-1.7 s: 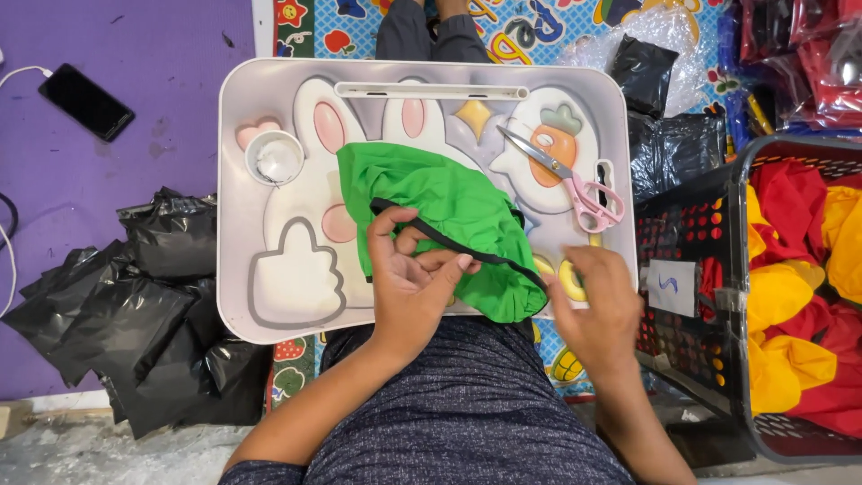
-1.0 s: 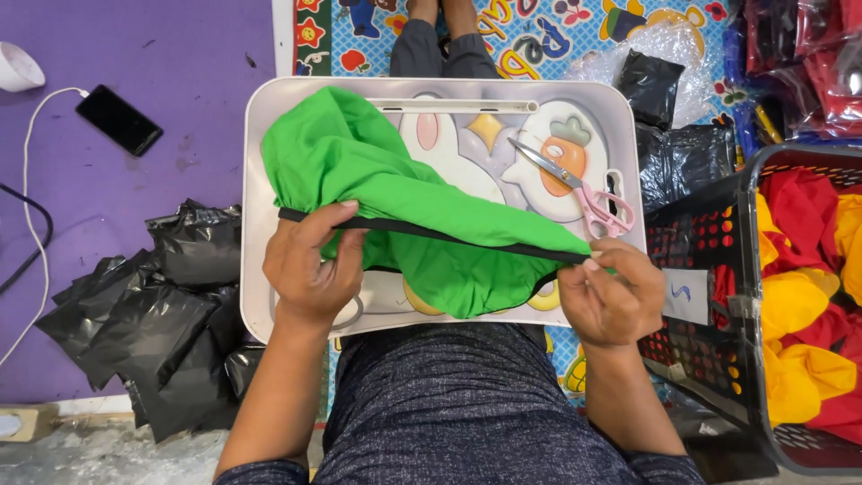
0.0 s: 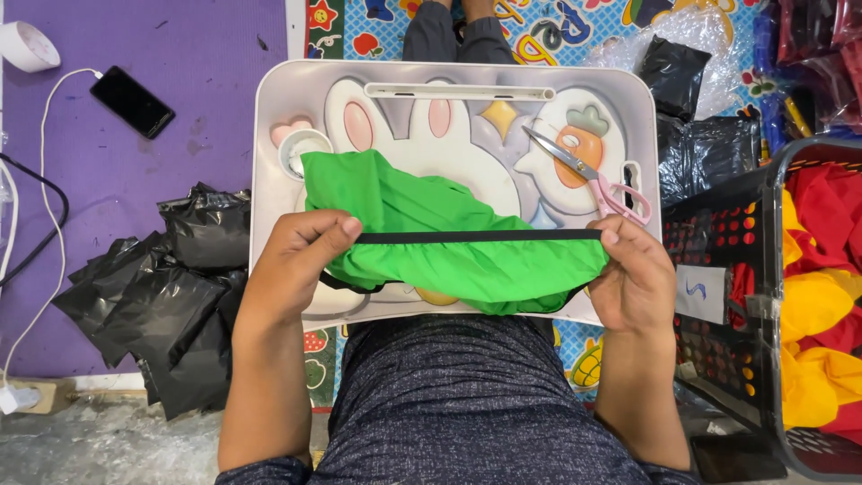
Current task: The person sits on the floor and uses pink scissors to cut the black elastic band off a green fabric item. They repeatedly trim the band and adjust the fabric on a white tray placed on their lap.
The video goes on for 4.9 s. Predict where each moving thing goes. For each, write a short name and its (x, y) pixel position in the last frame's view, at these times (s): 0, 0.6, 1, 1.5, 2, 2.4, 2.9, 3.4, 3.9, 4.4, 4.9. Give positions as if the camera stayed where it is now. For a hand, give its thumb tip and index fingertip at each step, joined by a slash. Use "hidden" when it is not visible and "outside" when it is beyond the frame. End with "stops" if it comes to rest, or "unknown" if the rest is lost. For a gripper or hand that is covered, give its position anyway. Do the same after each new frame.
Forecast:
green fabric item with black elastic trim: (442, 232) (446, 226) (438, 216) (451, 221) (455, 224) (457, 225) (463, 219) (476, 224) (483, 218) (495, 238) (498, 237)
left hand: (349, 223)/(348, 260) (377, 224)/(399, 229) (364, 201)/(363, 231) (433, 241)/(427, 252) (439, 253)/(432, 239) (440, 244)/(435, 229) (451, 234)/(461, 250) (466, 257)/(466, 237) (479, 253)/(467, 224) (473, 246)/(463, 222) (464, 240)/(446, 214)
right hand: (610, 236)/(598, 241) (590, 235)/(585, 239) (561, 236)/(579, 225) (524, 248)/(527, 252) (585, 228)/(583, 244) (560, 224)/(567, 236) (476, 256)/(479, 245) (498, 237)/(496, 238) (484, 241)/(481, 245) (580, 199)/(565, 203) (612, 225)/(628, 206)

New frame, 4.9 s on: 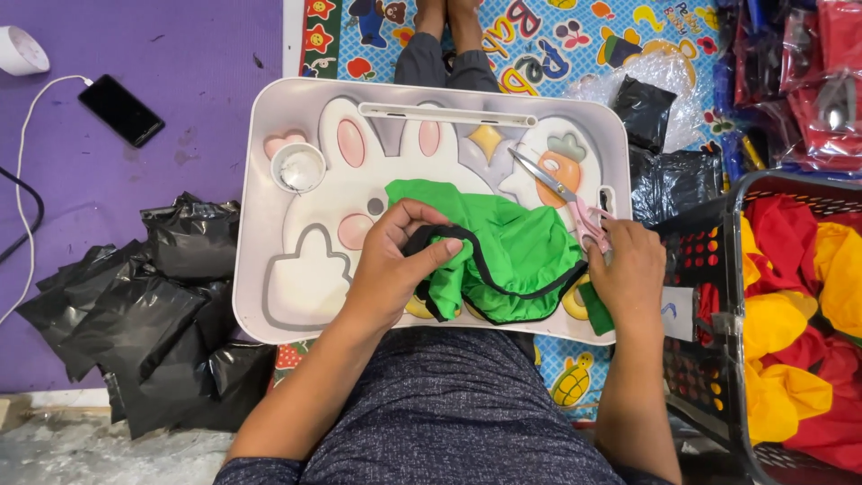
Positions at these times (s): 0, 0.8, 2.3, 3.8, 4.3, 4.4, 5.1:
green fabric item with black elastic trim: (492, 245) (491, 251) (481, 249) (458, 239) (469, 260) (467, 260) (477, 254)
pink-handled scissors: (567, 195) (612, 260) (586, 268) (548, 174) (538, 158) (548, 173) (526, 265)
left hand: (461, 247)/(443, 223) (455, 246)/(432, 215) (449, 253)/(436, 231) (474, 269)/(467, 259) (474, 255)/(462, 197) (470, 249)/(457, 186) (453, 239)/(450, 220)
right hand: (589, 245)/(603, 228) (592, 305)/(609, 279) (555, 327)/(581, 294) (489, 233)/(521, 212) (485, 229)/(509, 205) (496, 247)/(521, 219) (527, 314)/(548, 284)

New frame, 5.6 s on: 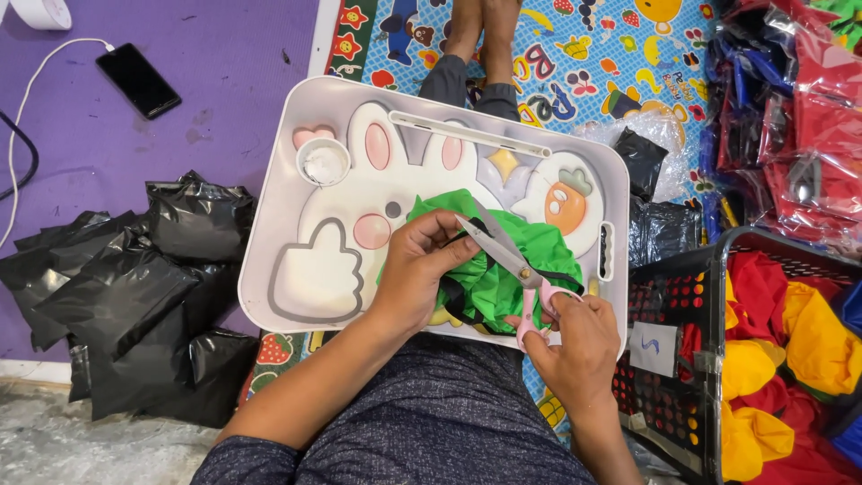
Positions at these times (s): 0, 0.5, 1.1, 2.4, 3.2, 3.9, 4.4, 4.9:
pink-handled scissors: (529, 278) (529, 281) (534, 285) (519, 290) (516, 282) (525, 290) (525, 289) (537, 299)
right hand: (520, 319)/(546, 307) (522, 318)/(546, 312) (519, 325)/(552, 307) (500, 344)/(534, 308) (511, 328)/(530, 311) (509, 339)/(538, 312) (519, 333)/(542, 316) (512, 362)/(545, 321)

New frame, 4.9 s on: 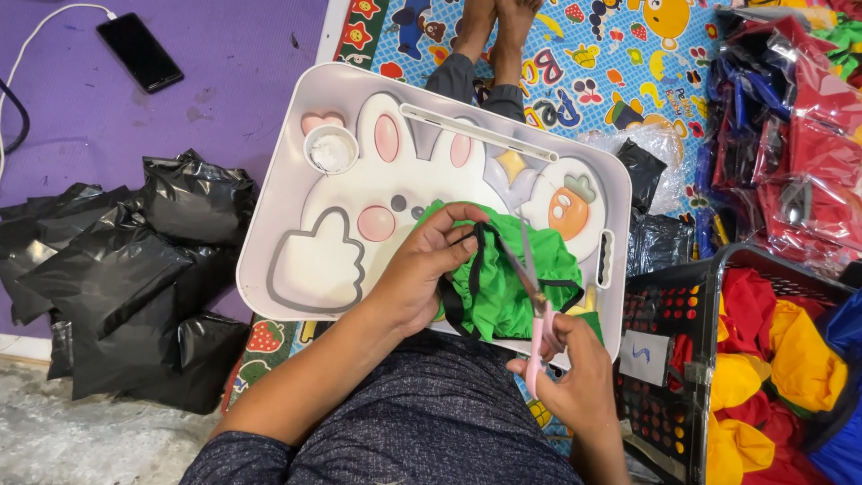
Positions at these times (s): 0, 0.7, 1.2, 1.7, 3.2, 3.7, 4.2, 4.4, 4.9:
pink-handled scissors: (539, 302) (520, 298) (545, 297) (547, 302) (557, 300) (553, 292) (561, 297) (558, 303) (569, 304)
left hand: (477, 251)/(485, 219) (483, 256)/(485, 223) (476, 249)/(484, 220) (479, 250)/(475, 222) (488, 259)/(486, 231) (489, 263)/(488, 235) (486, 261)/(486, 232) (486, 259)/(490, 233) (480, 260)/(492, 244)
right hand: (511, 364)/(546, 324) (504, 349)/(535, 323) (513, 350)/(551, 322) (530, 341)/(564, 327) (536, 341)/(573, 326) (546, 322)/(574, 322) (542, 343)/(572, 322) (548, 349)/(574, 330) (566, 348)/(595, 329)

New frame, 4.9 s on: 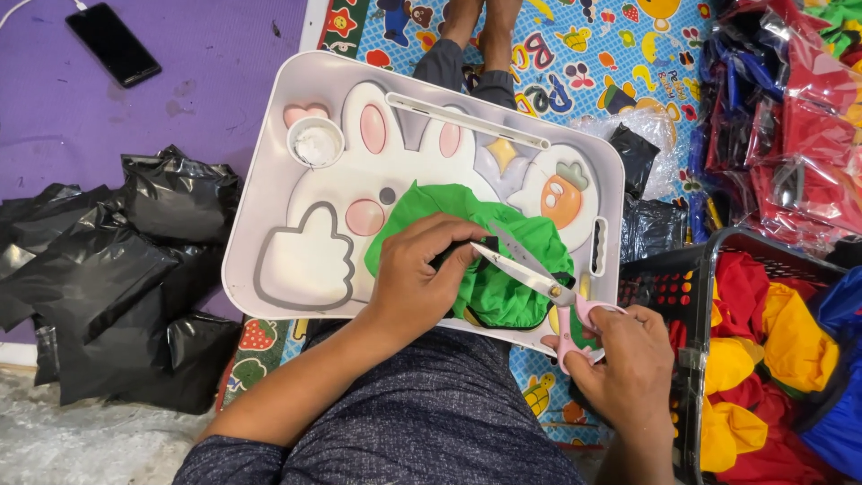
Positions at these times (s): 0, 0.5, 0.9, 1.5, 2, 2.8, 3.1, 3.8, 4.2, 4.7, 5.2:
pink-handled scissors: (563, 295) (572, 292) (577, 289) (593, 279) (562, 207) (554, 222) (537, 222) (567, 203) (560, 198) (541, 195) (538, 283)
left hand: (472, 254)/(484, 237) (471, 254)/(479, 238) (470, 253)/(475, 241) (470, 252)/(473, 244) (486, 260)/(498, 242) (486, 244)/(489, 245) (483, 239)/(484, 241) (495, 264)/(497, 239) (487, 254)/(495, 241) (479, 251)/(485, 240) (471, 236)/(467, 230)
right hand: (561, 340)/(590, 320) (577, 338)/(603, 317) (595, 329)/(612, 314) (587, 322)/(603, 304) (493, 263)/(528, 248) (487, 261)/(524, 250) (483, 263)/(517, 252) (494, 253)/(523, 241) (495, 253)/(521, 238) (488, 253)/(510, 238) (517, 328)/(546, 306)

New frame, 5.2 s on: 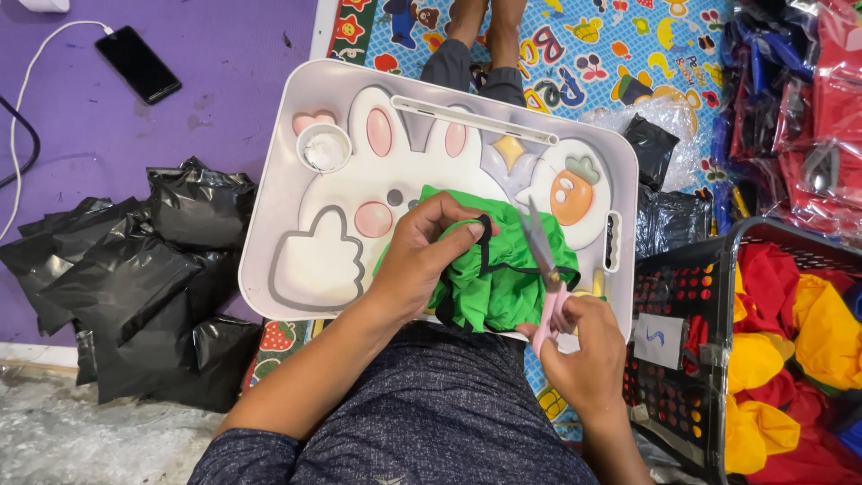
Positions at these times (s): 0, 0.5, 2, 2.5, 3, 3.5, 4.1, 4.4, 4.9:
green fabric item with black elastic trim: (485, 260) (494, 254) (502, 252) (502, 256) (491, 254) stops
pink-handled scissors: (552, 280) (528, 295) (523, 293) (524, 297) (539, 283) (559, 284) (538, 290) (525, 288) (527, 283)
left hand: (478, 236)/(474, 230) (471, 233)/(467, 223) (466, 239)/(459, 232) (465, 236)/(465, 226) (463, 245)/(469, 234) (468, 247)/(471, 241) (472, 236)/(478, 209) (475, 246)/(475, 214) (476, 251)/(478, 218)
right hand: (532, 327)/(560, 304) (521, 344)/(541, 322) (522, 338)/(534, 324) (513, 344)/(537, 321) (537, 321)/(559, 314) (553, 318)/(575, 312) (517, 346)/(548, 316) (512, 342)/(538, 318) (525, 332)/(545, 313)

